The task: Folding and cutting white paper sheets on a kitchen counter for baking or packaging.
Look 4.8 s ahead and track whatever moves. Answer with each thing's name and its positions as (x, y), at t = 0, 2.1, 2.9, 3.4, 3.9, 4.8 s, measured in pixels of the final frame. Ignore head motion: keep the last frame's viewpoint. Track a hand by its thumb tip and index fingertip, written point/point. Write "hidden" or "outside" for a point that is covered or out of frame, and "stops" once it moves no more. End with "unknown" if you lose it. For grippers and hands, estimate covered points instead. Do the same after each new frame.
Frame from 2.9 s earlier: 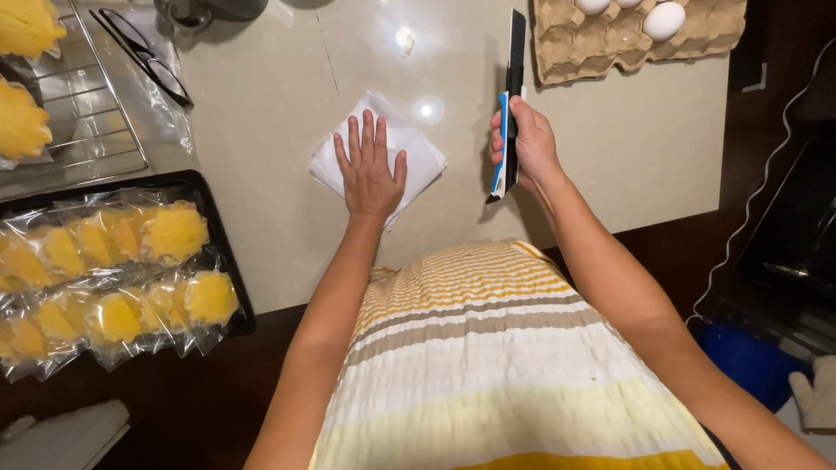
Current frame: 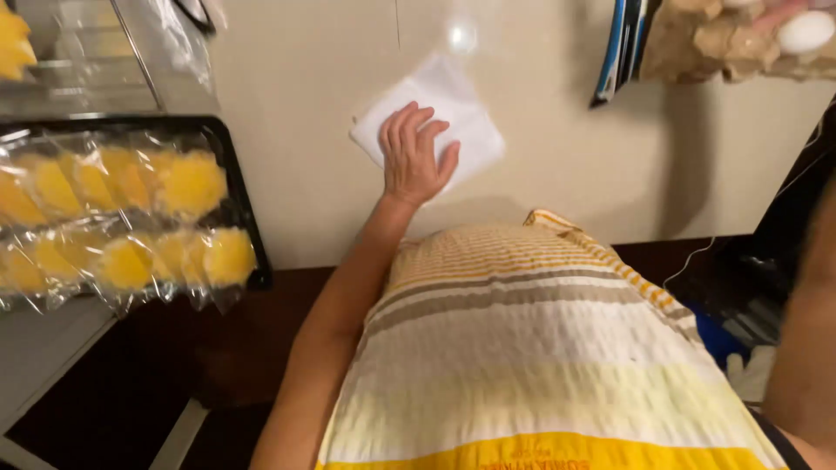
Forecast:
orange and gray scissors: hidden (566, 215) (549, 196) (571, 216) (575, 199) (571, 206)
stack of folded white paper: (431, 131) (474, 183) (480, 191) (515, 191) (506, 199) (500, 210)
left hand: (455, 142)/(441, 120) (423, 144)/(418, 144) (479, 155)/(440, 138) (493, 167)/(472, 126) (491, 156)/(490, 137) (496, 178)/(486, 172)
right hand: (692, 72)/(695, 39) (611, 200)/(548, 242) (584, 180)/(524, 224) (607, 208)/(531, 234) (619, 192)/(542, 221) (616, 199)/(558, 234)

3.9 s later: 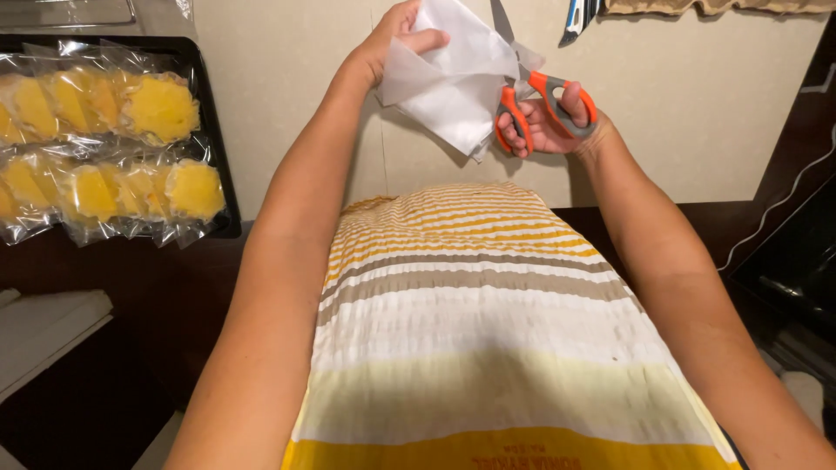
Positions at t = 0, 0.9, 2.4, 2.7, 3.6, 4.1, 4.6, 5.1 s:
orange and gray scissors: (525, 81) (516, 84) (538, 66) (538, 66) (538, 66) (538, 66) (525, 52) (514, 78)
stack of folded white paper: (451, 81) (451, 95) (410, 84) (411, 87) (409, 121) stops
loose white paper sheets: hidden hidden hidden hidden (297, 74) (409, 119) (431, 77) (459, 63)
left hand: (448, 40)/(450, 19) (453, 68)/(445, 63) (381, 56)/(358, 29) (376, 55)/(361, 44) (253, 56)/(259, 47) (383, 93)/(393, 55) (388, 92)/(395, 84) (415, 60)/(414, 53)
right hand: (584, 86)/(504, 123) (579, 91)/(517, 136) (450, 132)/(464, 103) (446, 96)/(460, 90) (454, 87)/(472, 46) (446, 86)/(467, 66) (557, 86)/(566, 56) (535, 115)/(561, 91)

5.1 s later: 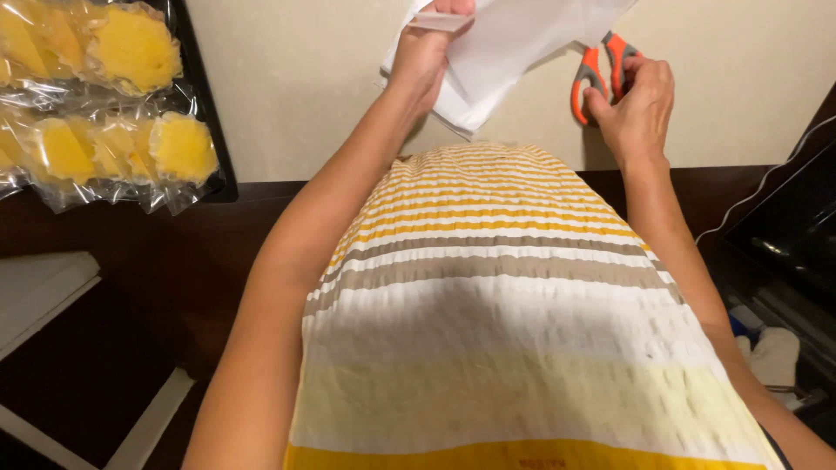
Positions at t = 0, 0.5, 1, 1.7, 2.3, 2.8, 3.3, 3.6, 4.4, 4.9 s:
orange and gray scissors: (601, 60) (613, 113) (713, 100) (619, 53) (585, 1) (574, 8) (584, 7) (580, 7) (572, 7) (623, 10)
loose white paper sheets: (522, 31) (546, 41) (505, 80) (506, 72) (506, 50) (505, 39) (492, 35) (486, 38) (504, 33) (501, 32)
left hand: (473, 24)/(473, 15) (477, 16)/(478, 8) (458, 58)/(451, 42) (452, 75)/(456, 70) (469, 78)/(460, 69) (417, 44)/(433, 22) (421, 25)/(422, 12) (418, 26)/(419, 12) (440, 15)/(446, 2) (437, 20)/(448, 6)
right hand: (592, 95)/(627, 71) (604, 130)/(631, 111) (710, 143)/(690, 120) (632, 91)/(628, 78) (623, 10)/(569, 61) (626, 10)/(561, 64) (639, 11)/(565, 55) (630, 16)/(565, 59) (599, 31)/(583, 59) (633, 54)/(611, 61)

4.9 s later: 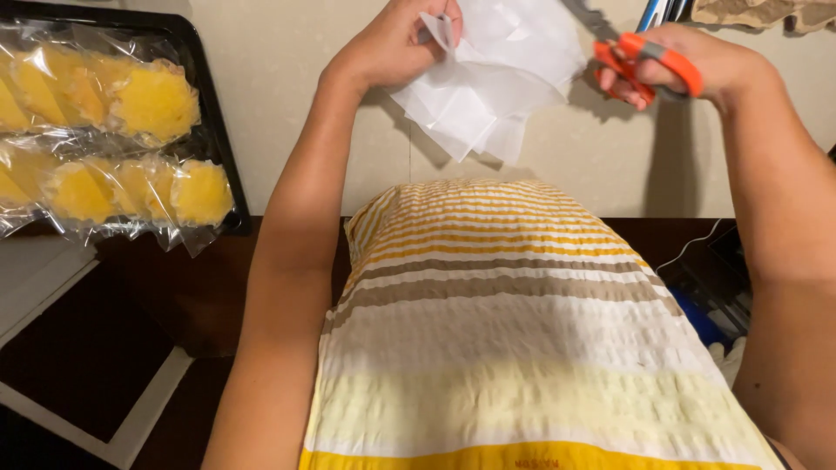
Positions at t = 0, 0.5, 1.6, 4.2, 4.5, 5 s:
orange and gray scissors: (619, 47) (632, 98) (684, 107) stops
blue and white knife with black blade: (658, 13) (658, 13) (658, 13) (624, 24) (615, 35) hidden
loose white paper sheets: (504, 65) (551, 72) (569, 68) outside outside outside
left hand: (445, 54)/(455, 42) (449, 49)/(459, 10) (475, 37)/outside outside outside outside
right hand: (630, 85)/(609, 90) (618, 151)/(649, 118) (540, 54)/(550, 30) outside outside unknown

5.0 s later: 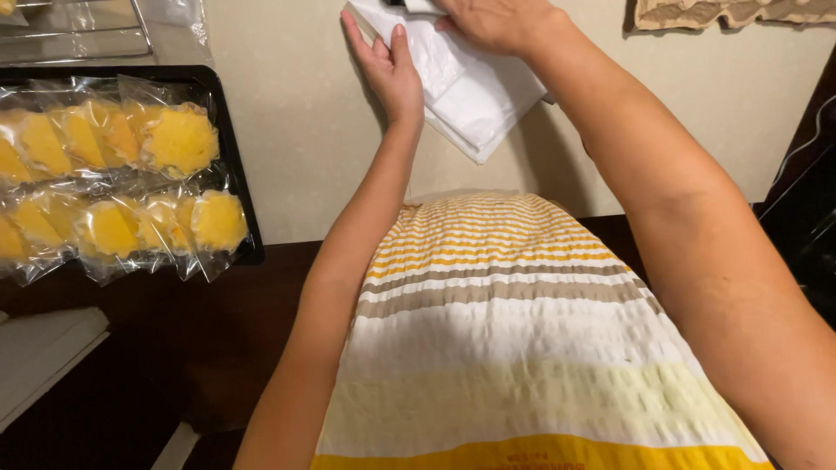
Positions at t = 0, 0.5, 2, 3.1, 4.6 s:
orange and gray scissors: (603, 100) (603, 100) (603, 100) (607, 94) (633, 156)
stack of folded white paper: (483, 102) (483, 102) (459, 98) (340, 40) (307, 122)
left hand: (400, 31)/(345, 11) (429, 81)/(388, 35) (408, 70)/(392, 42) outside (330, 45)/(303, 28)

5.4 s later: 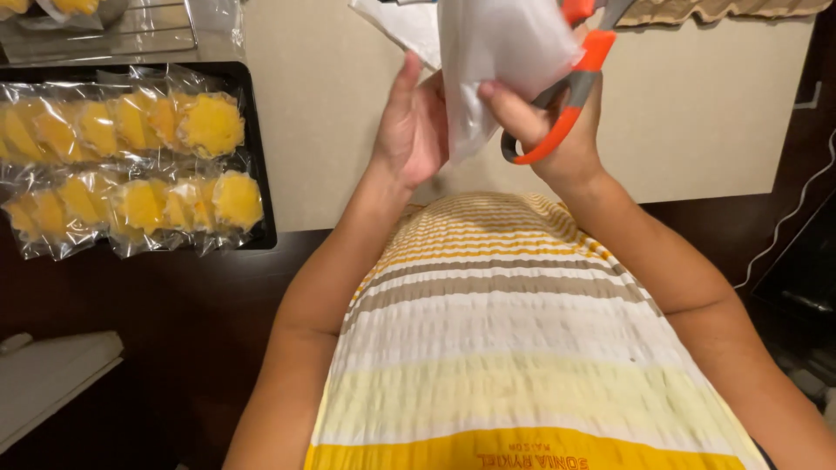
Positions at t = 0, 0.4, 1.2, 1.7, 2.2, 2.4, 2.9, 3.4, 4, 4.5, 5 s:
orange and gray scissors: (590, 47) (623, 96) (529, 192) (527, 163) (536, 156) (532, 139) (543, 160) (536, 184) (555, 174) (630, 138) (611, 49)
stack of folded white paper: (503, 55) (401, 27) (323, 26) (338, 24) (394, 23) (419, 41) (439, 57) (442, 65) (479, 90) (473, 92) (472, 98)
left hand: (401, 67)/(469, 57) outside outside/(298, 6) (306, 17)/(309, 5) (348, 19)/outside (382, 49)/(392, 14) (393, 68)/(400, 26) (402, 75)/(409, 37) (431, 104)/(442, 71) (421, 108)/(429, 86) (425, 110)/(431, 63)
right hand: (493, 90)/(511, 43) (623, 209)/(530, 119) (638, 305)/(478, 211) (640, 273)/(487, 219) (619, 222)/(497, 198) (606, 198)/(490, 188) (607, 223)/(509, 207) (560, 212)/(533, 227) (587, 227)/(522, 218) (623, 200)/(597, 155) (527, 92)/(550, 57)

